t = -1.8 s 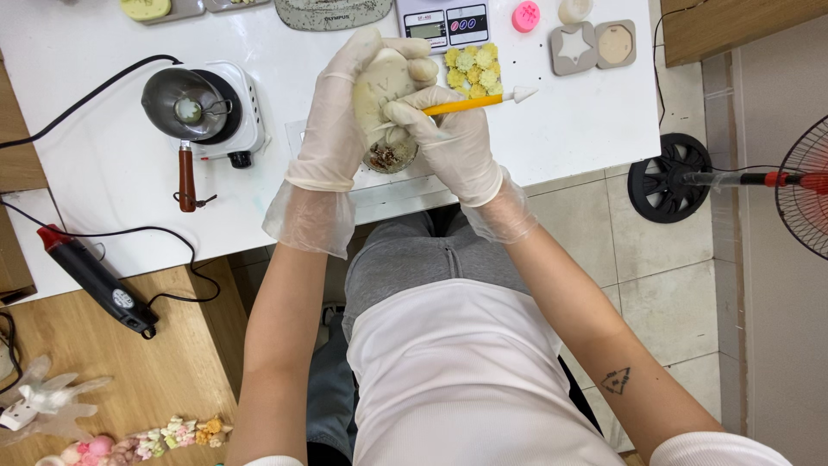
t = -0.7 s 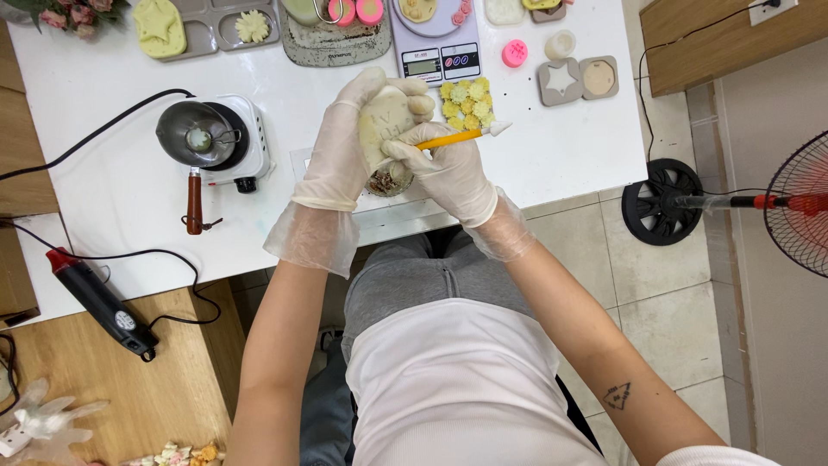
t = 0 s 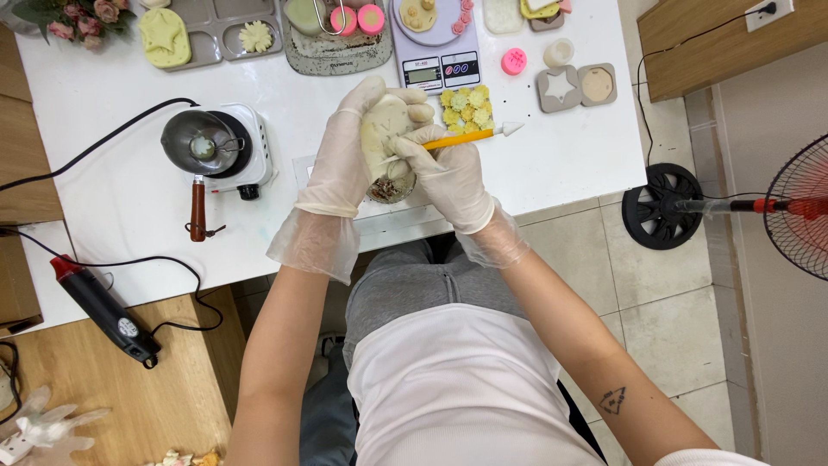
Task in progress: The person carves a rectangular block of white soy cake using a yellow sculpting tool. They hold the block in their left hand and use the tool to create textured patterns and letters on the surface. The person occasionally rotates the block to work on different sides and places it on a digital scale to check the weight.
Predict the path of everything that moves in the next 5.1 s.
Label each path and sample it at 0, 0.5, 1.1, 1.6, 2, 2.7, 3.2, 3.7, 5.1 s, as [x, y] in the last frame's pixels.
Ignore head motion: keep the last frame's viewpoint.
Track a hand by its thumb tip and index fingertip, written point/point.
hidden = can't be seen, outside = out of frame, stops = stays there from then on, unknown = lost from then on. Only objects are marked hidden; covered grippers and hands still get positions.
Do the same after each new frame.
yellow sculpting tool: [458, 138] [449, 145] [440, 145] [451, 136] [445, 145] [436, 139] [457, 133] stops
right hand: [400, 146]/[397, 146] [396, 154]/[394, 157] [391, 164]/[398, 166] [394, 148]/[395, 153] [392, 157]/[396, 154] [390, 157]/[395, 159] [400, 140]/[396, 145] stops

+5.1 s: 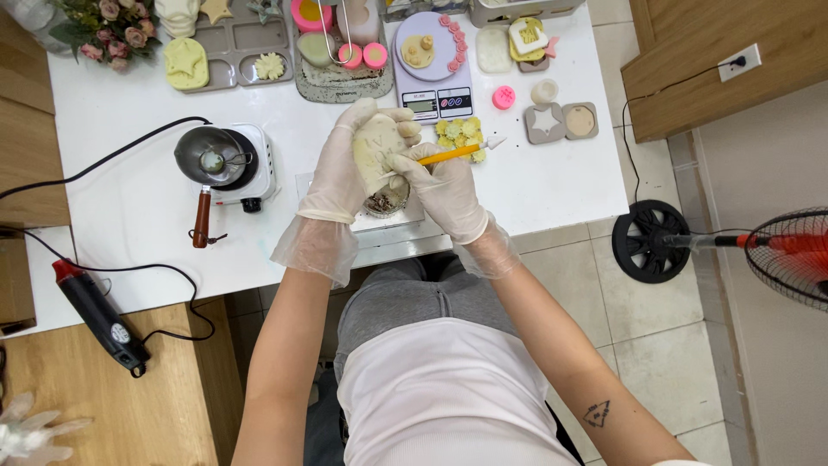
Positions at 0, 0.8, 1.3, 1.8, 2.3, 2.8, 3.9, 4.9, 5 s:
yellow sculpting tool: [446, 155] [451, 154] [435, 160] [450, 168] [456, 180] [467, 184] [454, 149] stops
left hand: [364, 99]/[405, 114] [370, 103]/[409, 113] [374, 106]/[411, 119] [372, 107]/[406, 116] [364, 104]/[403, 115] [365, 108]/[399, 115] [345, 109]/[385, 109] stops
right hand: [396, 161]/[396, 163] [400, 154]/[399, 156] [391, 172]/[396, 179] [400, 174]/[406, 177] [406, 181]/[422, 181] [420, 184]/[430, 183] [414, 151]/[425, 164] stops

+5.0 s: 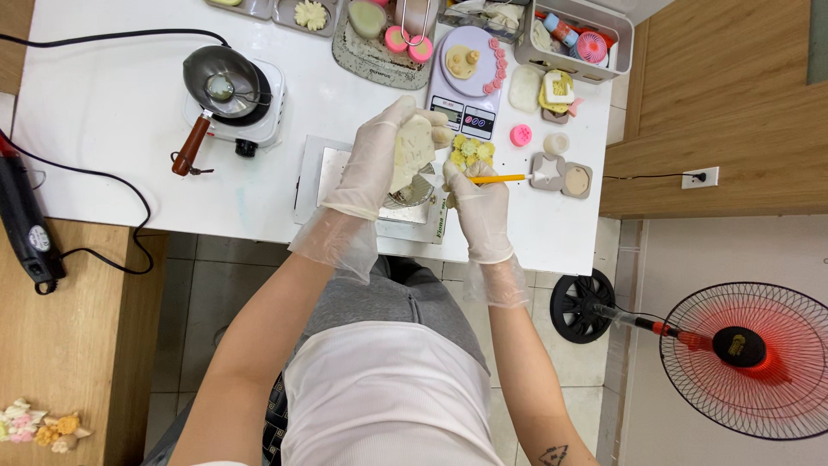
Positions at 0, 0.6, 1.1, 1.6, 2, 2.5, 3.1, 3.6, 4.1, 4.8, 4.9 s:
white soy wax block: [411, 151] [410, 147] [403, 142] [405, 142] [404, 142] [405, 142] [402, 151] [418, 167] [419, 171] [408, 188] [408, 188]
yellow sculpting tool: [489, 179] [500, 199] [474, 197] [462, 205] [473, 207] [498, 236] [510, 248] [505, 250] [501, 244] [534, 234] [537, 236]
left hand: [406, 100]/[443, 120] [403, 95]/[442, 116] [386, 91]/[429, 102] [391, 92]/[431, 105] [392, 90]/[431, 103] [398, 90]/[438, 103] [402, 91]/[426, 93] [432, 115]/[442, 100] [419, 139]/[425, 120] [418, 245]/[374, 289] [372, 213]/[306, 252]
right hand: [450, 166]/[456, 177] [467, 177]/[475, 188] [440, 177]/[445, 177] [429, 190]/[435, 186] [442, 187]/[452, 191] [475, 215]/[477, 221] [493, 226]/[485, 226] [487, 230]/[480, 230] [479, 225]/[473, 224] [516, 209]/[507, 210] [522, 207]/[513, 207]

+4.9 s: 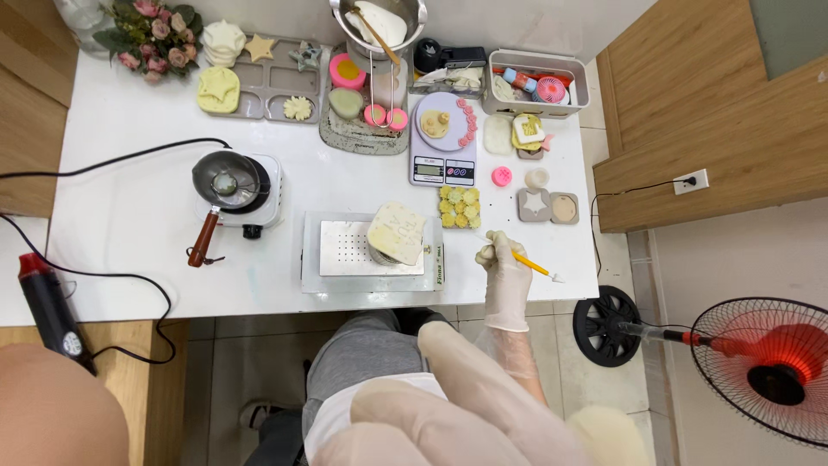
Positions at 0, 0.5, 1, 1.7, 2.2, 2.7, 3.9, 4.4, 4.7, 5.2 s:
yellow sculpting tool: [521, 259] [550, 271] [567, 266] [564, 277] [563, 285] [553, 283] [473, 248] [477, 245] [480, 243] [472, 242]
left hand: [320, 276]/[262, 323] [139, 230]/[128, 235] [159, 239]/[137, 243] [229, 247]/[264, 246] [233, 238]/[245, 245] [214, 255]/[234, 264] [358, 267]/[329, 239] outside/[627, 380] [553, 429]/[547, 336] [375, 251]/[327, 203]
right hand: [500, 235]/[492, 236] [529, 243]/[523, 245] [548, 233]/[541, 221] [547, 237]/[536, 229] [544, 245]/[533, 234] [536, 242]/[519, 233] [453, 229]/[446, 221] [463, 244]/[454, 236] [462, 240]/[452, 233] [452, 225]/[447, 214]

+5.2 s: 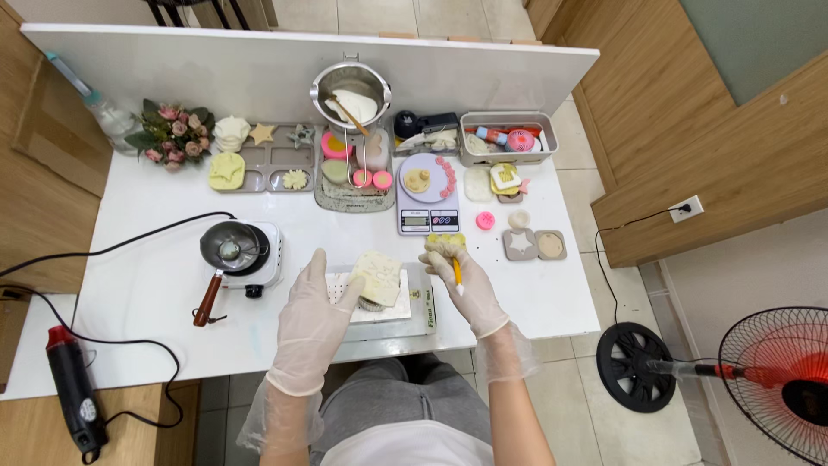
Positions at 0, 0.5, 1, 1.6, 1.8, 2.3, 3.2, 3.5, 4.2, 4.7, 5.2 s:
white soy wax block: [375, 278] [391, 281] [366, 258] [370, 238] stops
yellow sculpting tool: [457, 269] [435, 275] [455, 262] [425, 244] [425, 244] [421, 251] [441, 286] [461, 291] [449, 262] [468, 270] [474, 278]
left hand: [363, 285]/[319, 249] [401, 318]/[393, 235] [395, 277]/[365, 227] [358, 229]/[382, 215] [379, 231]/[387, 213] [377, 233]/[389, 218] [370, 231]/[385, 216] [370, 230]/[385, 214] [374, 229]/[386, 216] [383, 233]/[388, 219] [382, 232]/[390, 218]
right hand: [434, 255]/[432, 248] [410, 264]/[403, 258] [445, 241]/[420, 245] [394, 241]/[408, 263] [390, 246]/[408, 262] [389, 259]/[412, 275] [415, 285]/[421, 279] [431, 289]/[438, 284] [420, 255]/[426, 269] [440, 257]/[443, 272] [445, 267]/[449, 282]

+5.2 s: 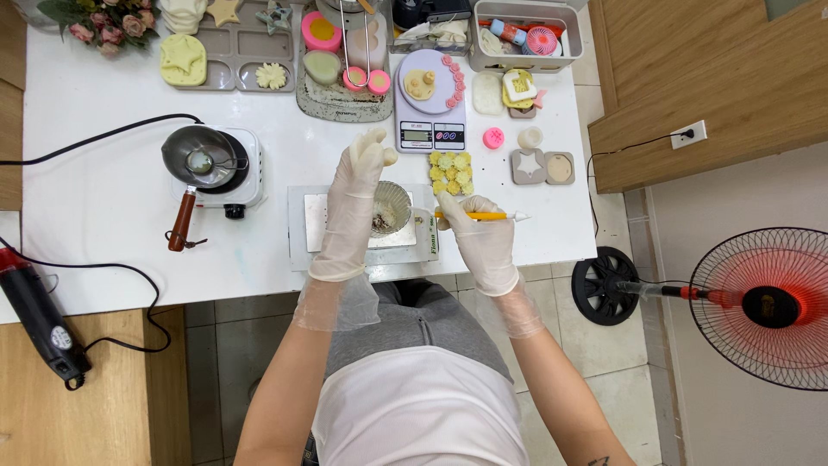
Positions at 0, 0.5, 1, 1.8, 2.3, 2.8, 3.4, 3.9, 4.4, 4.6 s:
yellow sculpting tool: [474, 215] [431, 195] [434, 211] [456, 218] [456, 228] [426, 216] [439, 222] [445, 242] [472, 244] [463, 209]
right hand: [442, 200]/[444, 216] [402, 182]/[428, 199] [405, 198]/[423, 215] [430, 200]/[431, 213] [433, 206]/[435, 228] [399, 197]/[413, 220] [405, 209]/[422, 209] [414, 225]/[430, 235] [443, 221]/[449, 239] [441, 188]/[441, 213]

